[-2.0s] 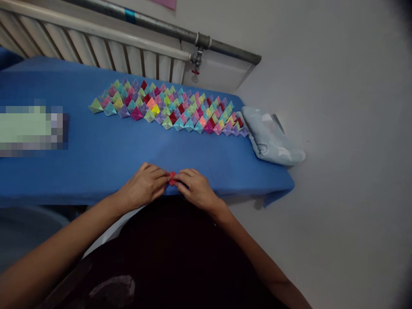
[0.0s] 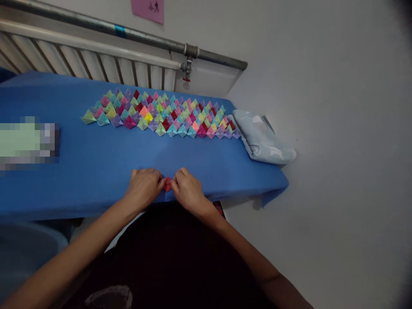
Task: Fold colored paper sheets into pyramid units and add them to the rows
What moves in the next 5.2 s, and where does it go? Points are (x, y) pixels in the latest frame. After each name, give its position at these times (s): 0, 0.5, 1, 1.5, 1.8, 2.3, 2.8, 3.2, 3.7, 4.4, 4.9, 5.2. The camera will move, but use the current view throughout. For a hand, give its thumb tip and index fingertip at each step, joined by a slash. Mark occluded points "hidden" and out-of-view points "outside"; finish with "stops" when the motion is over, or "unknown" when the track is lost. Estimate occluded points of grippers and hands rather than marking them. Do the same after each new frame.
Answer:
left hand: (166, 176)/(159, 183) (161, 186)/(170, 185) (153, 190)/(167, 184) (167, 181)/(166, 181) (167, 182)/(167, 181) (161, 181)/(162, 175) (168, 182)/(169, 175) (165, 179)/(167, 179) (165, 181)/(164, 185) (162, 188)/(168, 185) (163, 185)/(164, 185) (161, 181)/(161, 184)
right hand: (173, 179)/(172, 182) (171, 179)/(173, 183) (173, 181)/(175, 182) (175, 181)/(175, 182) (176, 181)/(177, 180) (172, 180)/(174, 176) (169, 183)/(170, 186) (171, 181)/(168, 177) (170, 183)/(166, 183) (170, 190)/(166, 186) (172, 184)/(169, 186) (171, 181)/(172, 186)

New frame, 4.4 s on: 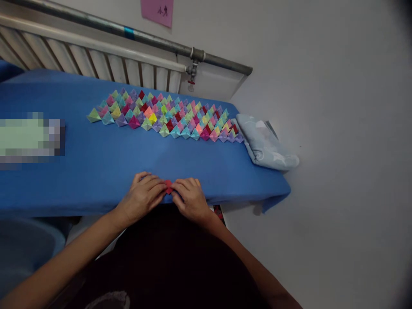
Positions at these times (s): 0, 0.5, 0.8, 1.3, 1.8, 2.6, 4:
left hand: (164, 190)/(170, 187) (165, 186)/(166, 186) (164, 182)/(163, 186) (164, 181)/(163, 185) (163, 181)/(160, 186) (161, 189)/(172, 185) (154, 195)/(167, 188)
right hand: (172, 191)/(168, 187) (175, 186)/(171, 188) (174, 183)/(174, 188) (174, 182)/(174, 187) (175, 180)/(175, 186) (172, 181)/(177, 184) (167, 182)/(171, 182)

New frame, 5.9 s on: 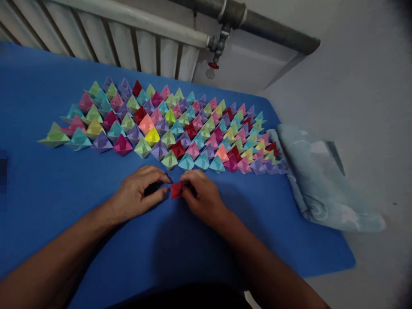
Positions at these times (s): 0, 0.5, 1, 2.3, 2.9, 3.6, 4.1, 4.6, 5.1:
red folded paper unit: (176, 190) (171, 190) (169, 186) (167, 186) (163, 184) (168, 192) (166, 193) (165, 192) (162, 183)
left hand: (167, 188)/(171, 185) (170, 189)/(170, 191) (164, 180)/(166, 181) (167, 185)/(164, 179) (162, 180)/(162, 170) (167, 190)/(172, 180) (168, 189)/(167, 195) (165, 190)/(161, 199) (163, 178)/(161, 176)
right hand: (185, 185)/(178, 183) (173, 190)/(170, 187) (175, 186)/(171, 188) (175, 189)/(170, 192) (174, 193)/(167, 195) (174, 189)/(172, 191) (172, 187)/(169, 192) (169, 187)/(167, 193) (166, 195)/(170, 183)

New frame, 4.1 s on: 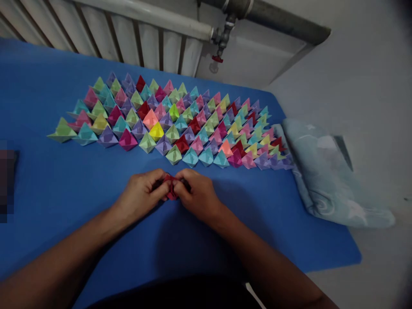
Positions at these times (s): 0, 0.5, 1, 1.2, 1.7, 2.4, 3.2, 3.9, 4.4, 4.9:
red folded paper unit: (171, 186) (170, 186) (167, 176) (169, 177) (170, 187) (172, 186) stops
left hand: (173, 183)/(172, 189) (170, 183)/(166, 192) (168, 171)/(166, 170) (170, 175)/(167, 174) (169, 183)/(176, 183) (170, 181)/(172, 181) (169, 178)/(170, 182) (167, 180)/(165, 185) (162, 175)/(165, 173) (159, 172)/(162, 173)
right hand: (177, 181)/(174, 186) (174, 181)/(172, 186) (171, 188)/(175, 177) (181, 181)/(176, 181) (179, 184)/(173, 188) (177, 183)/(174, 185) (176, 180)/(174, 184) (177, 179)/(178, 185) (187, 178)/(185, 181) (192, 181)/(190, 187)

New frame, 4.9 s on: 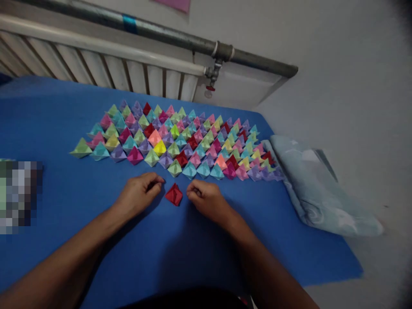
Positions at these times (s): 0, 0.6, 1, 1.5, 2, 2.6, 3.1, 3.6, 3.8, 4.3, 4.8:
red folded paper unit: (174, 195) (175, 194) (175, 193) (175, 192) (175, 190) (97, 174) (77, 160) (83, 158) stops
light green paper sheet: (3, 187) (3, 187) (3, 187) (3, 187) (3, 187) (3, 187) (3, 187) (3, 187) (3, 187) (3, 187) outside
left hand: (162, 183)/(164, 184) (177, 204)/(175, 205) (175, 202)/(174, 206) (174, 201)/(173, 204) (171, 199)/(172, 201) (95, 185)/(97, 188) (74, 168)/(75, 171) (78, 166)/(83, 167) (77, 165)/(81, 164) (60, 186)/(70, 183) outside

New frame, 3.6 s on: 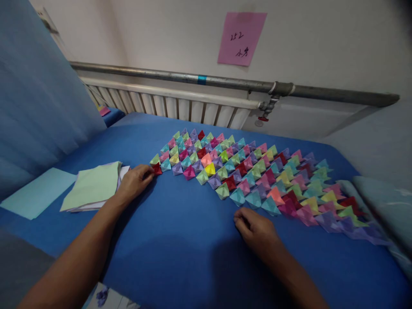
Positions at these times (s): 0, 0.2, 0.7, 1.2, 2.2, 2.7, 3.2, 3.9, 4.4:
light green paper sheet: (93, 185) (93, 185) (93, 185) (91, 185) (120, 207) (186, 254) (208, 261) stops
left hand: (153, 174)/(154, 175) (152, 173)/(154, 173) (146, 187)/(150, 186) (103, 201)/(106, 194) (128, 232)/(132, 231) (185, 290)/(193, 292) (185, 265)/(190, 248) (202, 276)/(209, 271) (200, 278)/(208, 273)
right hand: (237, 217)/(237, 223) (237, 217)/(236, 223) (236, 217)/(236, 223) (236, 218)/(235, 223) (236, 225)/(234, 229) (208, 285)/(198, 278) (236, 284)/(235, 251) (229, 264)/(224, 234) (224, 265)/(220, 254)

